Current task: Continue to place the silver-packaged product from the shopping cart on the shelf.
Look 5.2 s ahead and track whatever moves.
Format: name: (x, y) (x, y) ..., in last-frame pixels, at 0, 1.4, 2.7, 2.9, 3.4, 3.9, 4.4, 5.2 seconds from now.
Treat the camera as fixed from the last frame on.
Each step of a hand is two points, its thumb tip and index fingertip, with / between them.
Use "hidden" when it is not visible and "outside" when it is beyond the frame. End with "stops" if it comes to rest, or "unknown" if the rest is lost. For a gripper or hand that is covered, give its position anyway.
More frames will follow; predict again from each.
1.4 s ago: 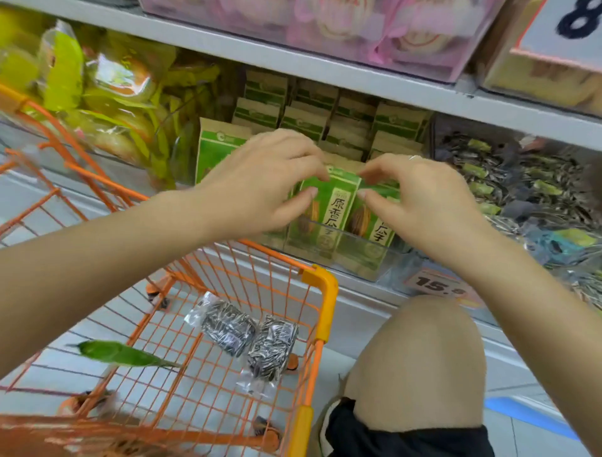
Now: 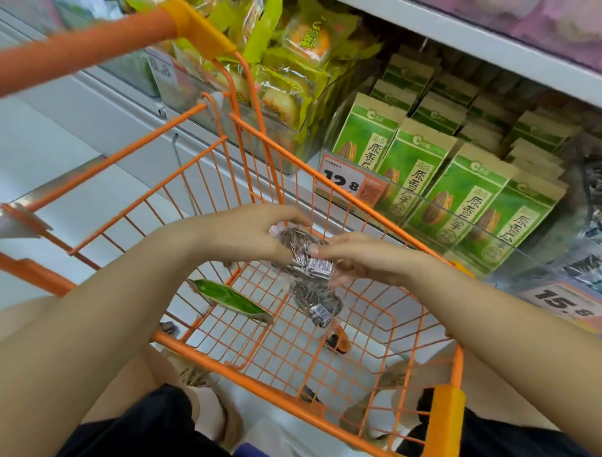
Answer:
silver clear packet of sunflower seeds: (303, 253) (272, 217) (439, 176) (525, 212) outside outside outside outside
silver clear packet of sunflower seeds: (317, 302) (300, 291) (427, 200) (498, 226) outside outside outside outside
left hand: (299, 257)/(314, 218) (265, 228)/(257, 204) (454, 161)/(433, 179) (561, 199)/(504, 205) outside outside outside outside
right hand: (306, 255)/(312, 260) (306, 279)/(295, 265) (512, 210)/(468, 210) (590, 232)/(532, 227) outside outside outside outside

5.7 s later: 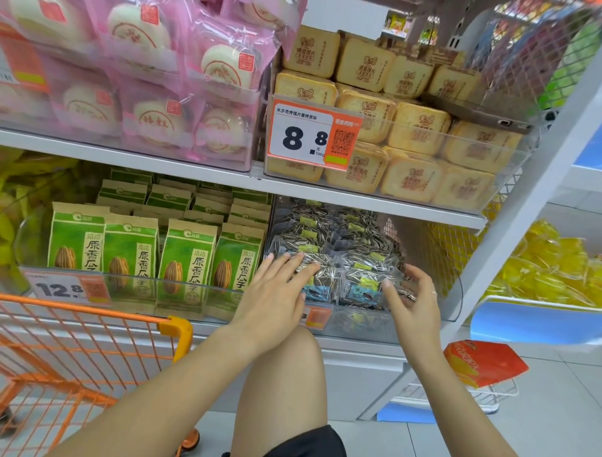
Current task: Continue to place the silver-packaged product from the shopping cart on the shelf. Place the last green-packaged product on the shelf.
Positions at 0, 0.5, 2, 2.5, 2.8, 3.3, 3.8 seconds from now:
silver clear packet of sunflower seeds: (310, 276) (305, 275) hidden hidden hidden (260, 277) (260, 277)
silver clear packet of sunflower seeds: (371, 284) (367, 282) hidden hidden hidden (352, 283) (352, 283)
green sunflower seed packet: hidden hidden outside outside outside (183, 236) (226, 262)
left hand: (304, 284)/(320, 252) (304, 286)/(319, 253) outside outside outside/(2, 354) (193, 228)/(187, 203) (226, 254)/(218, 241)
right hand: (382, 278)/(400, 262) (378, 272)/(405, 254) outside outside (0, 301)/(12, 302) (206, 235)/(211, 222) (241, 254)/(250, 239)

